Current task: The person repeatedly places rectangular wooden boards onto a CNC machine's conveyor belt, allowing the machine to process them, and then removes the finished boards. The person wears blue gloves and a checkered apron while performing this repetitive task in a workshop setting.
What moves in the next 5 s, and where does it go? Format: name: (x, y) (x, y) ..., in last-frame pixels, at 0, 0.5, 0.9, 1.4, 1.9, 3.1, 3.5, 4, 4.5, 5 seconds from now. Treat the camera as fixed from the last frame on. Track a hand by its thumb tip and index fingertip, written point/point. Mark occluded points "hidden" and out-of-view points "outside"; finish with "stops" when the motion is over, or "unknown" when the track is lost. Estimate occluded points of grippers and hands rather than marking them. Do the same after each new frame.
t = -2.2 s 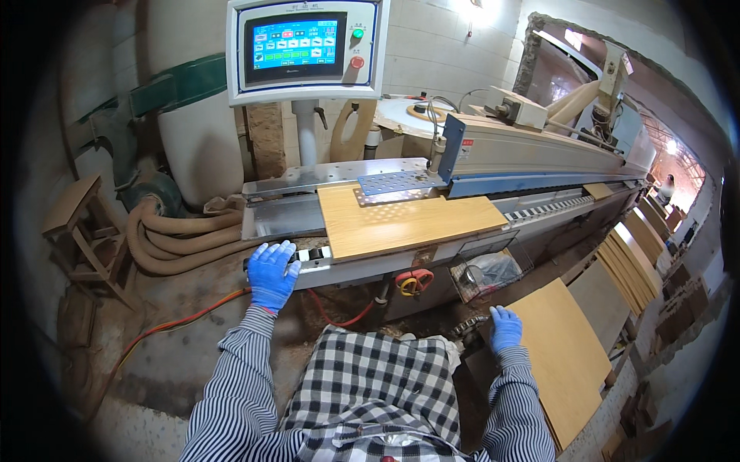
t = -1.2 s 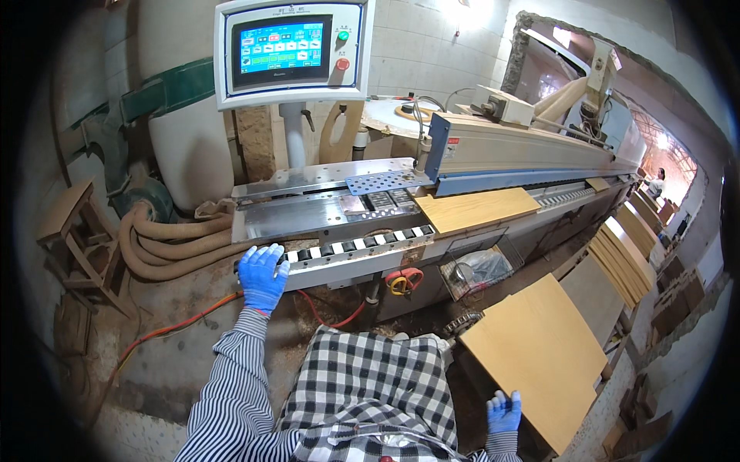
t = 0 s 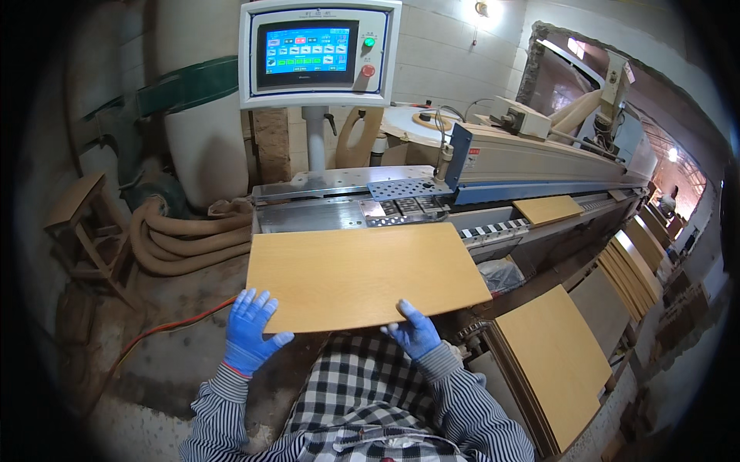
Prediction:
light wooden board: (361, 277) (336, 225) (372, 223) (386, 225) (398, 226) (598, 200) stops
light wooden board: (557, 358) (557, 358) (557, 358) (557, 358) (557, 358) (563, 356) (558, 359) (552, 363) (526, 379) (472, 328)
left hand: (292, 335)/(273, 304) (273, 273)/(255, 252) (262, 275)/(244, 253) (250, 277)/(239, 256) (251, 276)/(240, 256) (312, 265)/(306, 248) (312, 264)/(306, 248) (312, 263)/(306, 249) (311, 264)/(306, 250) (345, 317)/(332, 276)
right hand: (402, 303)/(394, 304) (418, 354)/(414, 344) (413, 386)/(412, 373) (412, 386)/(411, 373) (412, 385)/(411, 373) (496, 334)/(498, 314) (489, 350)/(489, 334) (535, 391)/(520, 395) (533, 414)/(524, 412) (509, 386)/(503, 379)

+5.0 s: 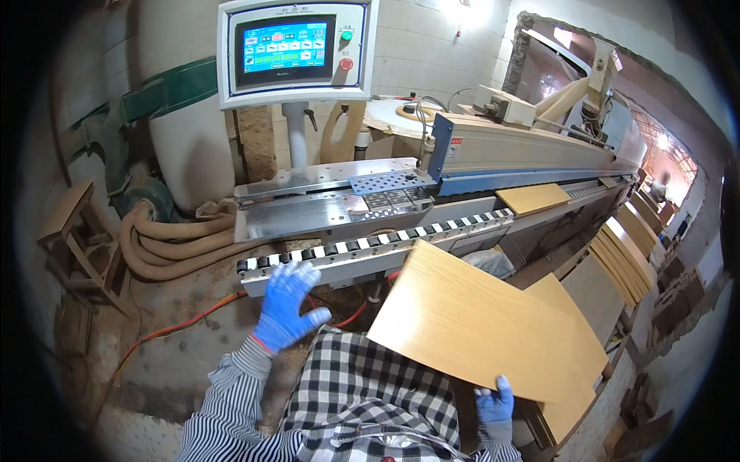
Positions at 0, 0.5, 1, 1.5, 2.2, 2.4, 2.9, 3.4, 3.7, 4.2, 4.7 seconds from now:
light wooden board: (462, 321) (335, 265) (320, 225) (334, 224) (338, 224) (343, 224) (582, 185) stops
light wooden board: hidden (551, 348) (551, 348) (551, 348) (551, 348) (551, 348) (551, 348) (554, 349) (542, 361) (538, 363) (527, 371)
left hand: (330, 314)/(315, 273) (278, 324)/(254, 295) (269, 274)/(248, 250) (246, 277)/(231, 256) (241, 277)/(229, 256) (251, 275)/(235, 252) (295, 268)/(286, 246) stops
right hand: (502, 378)/(496, 372) (379, 291)/(371, 291) (417, 365)/(419, 352) (408, 379)/(407, 365) (408, 379)/(407, 365) unknown

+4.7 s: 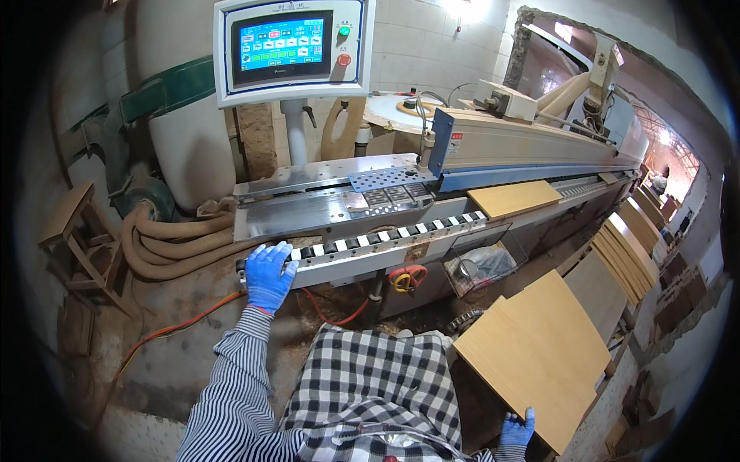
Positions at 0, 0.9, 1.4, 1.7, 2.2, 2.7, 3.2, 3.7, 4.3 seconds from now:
light wooden board: (528, 367) (337, 260) (315, 225) (322, 225) (327, 224) (333, 223) (376, 216) (529, 193) (529, 193)
left hand: (295, 265)/(288, 247) (274, 318)/(253, 292) (261, 275)/(241, 253) (255, 275)/(237, 254) (238, 277)/(224, 257) (243, 276)/(228, 256) (289, 267)/(278, 244) stops
right hand: (531, 410)/(527, 407) (381, 286)/(373, 286) (416, 353)/(417, 340) (406, 371)/(404, 358) (406, 372)/(404, 358) (405, 372)/(403, 358) (475, 336)/(480, 323) (483, 333)/(482, 317) (537, 390)/(521, 391)

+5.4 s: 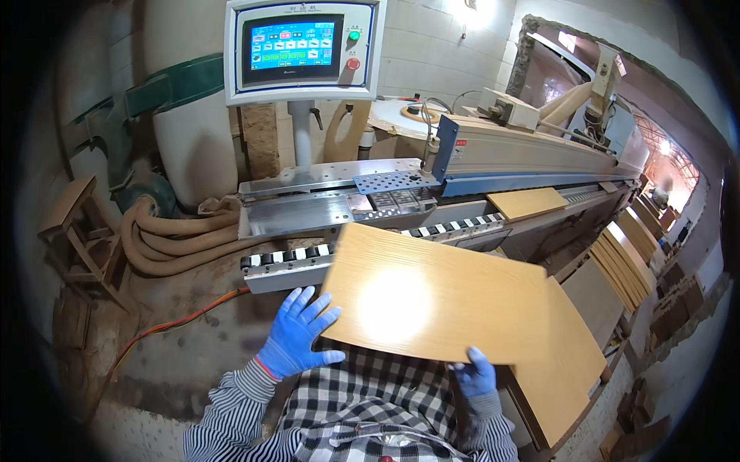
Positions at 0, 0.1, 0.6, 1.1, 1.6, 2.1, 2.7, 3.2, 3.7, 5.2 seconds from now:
light wooden board: (434, 298) (390, 282) (325, 230) (337, 223) (351, 223) (363, 220) (389, 220) (591, 189) stops
light wooden board: (561, 357) (561, 357) (561, 357) (561, 357) (561, 357) (561, 357) (561, 357) (548, 347) (539, 364) (331, 258)
left hand: (339, 348)/(328, 303) (313, 346)/(294, 306) (259, 286)/(240, 261) (258, 273)/(241, 249) (236, 275)/(227, 256) (237, 275)/(227, 254) (300, 266)/(282, 239) (297, 261)/(286, 243) (296, 261)/(286, 244) (268, 309)/(250, 286)
right hand: (476, 351)/(467, 348) (430, 321)/(422, 322) (409, 299)/(395, 289) (410, 368)/(408, 359) (407, 371)/(404, 362) (406, 371)/(404, 361) (456, 342)/(460, 330) (478, 339)/(476, 324) (530, 396)/(512, 398) (384, 283)/(375, 283)

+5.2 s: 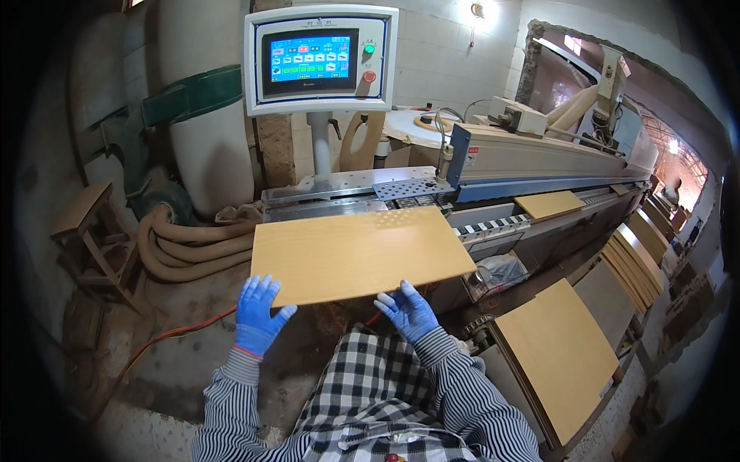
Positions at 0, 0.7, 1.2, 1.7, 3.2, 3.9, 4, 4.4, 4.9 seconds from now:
light wooden board: (358, 254) (349, 236) (372, 237) (387, 227) (581, 188) stops
light wooden board: (558, 351) (558, 351) (558, 351) (558, 351) (549, 363) (533, 369) (515, 352) (431, 287) (350, 243)
left hand: (291, 309)/(275, 287) (289, 270)/(273, 251) (265, 274)/(252, 255) (263, 276)/(253, 257) (327, 264)/(315, 246) (327, 266)/(316, 247) (337, 280)/(323, 253) (361, 345)/(345, 306) (279, 294)/(259, 272)
right hand: (403, 283)/(394, 284) (493, 379)/(487, 375) (487, 390)/(482, 387) (487, 383)/(481, 379) (536, 392)/(518, 394) (541, 412)/(538, 408) (540, 401)/(537, 397) (463, 338)/(460, 334) (413, 281)/(399, 274)

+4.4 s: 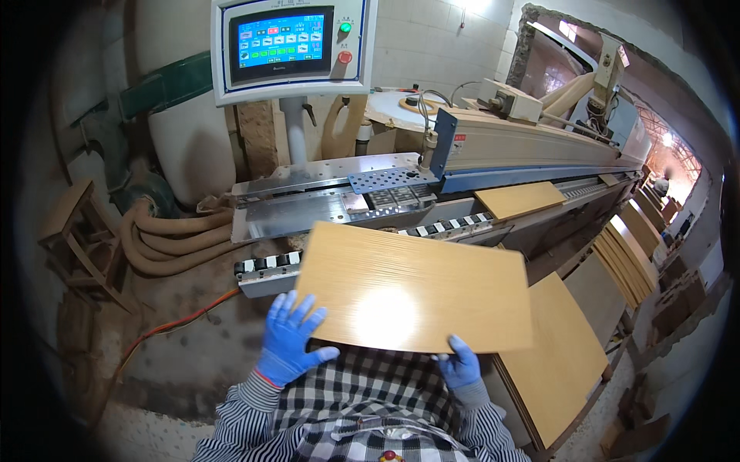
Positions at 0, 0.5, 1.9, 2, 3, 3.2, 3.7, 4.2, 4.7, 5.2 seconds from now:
light wooden board: (414, 290) (326, 239) (343, 222) (346, 222) (422, 231) (529, 207) stops
light wooden board: (557, 356) (557, 356) (557, 356) (557, 356) (557, 356) (548, 348) (549, 356) (528, 371) (517, 362) (381, 284)
left hand: (337, 353)/(320, 311) (254, 296)/(233, 273) (237, 280)/(222, 260) (236, 280)/(222, 258) (289, 268)/(279, 244) (292, 260)/(286, 240) (289, 257)/(284, 241) (289, 256)/(284, 242) (296, 266)/(290, 246) (308, 344)/(288, 306)
right hand: (448, 344)/(444, 339) (395, 284)/(380, 274) (410, 379)/(409, 371) (410, 379)/(408, 371) (454, 345)/(456, 335) (478, 331)/(478, 315) (454, 381)/(460, 369) (502, 411)/(491, 409) (529, 416)/(528, 406) (415, 327)/(412, 316)

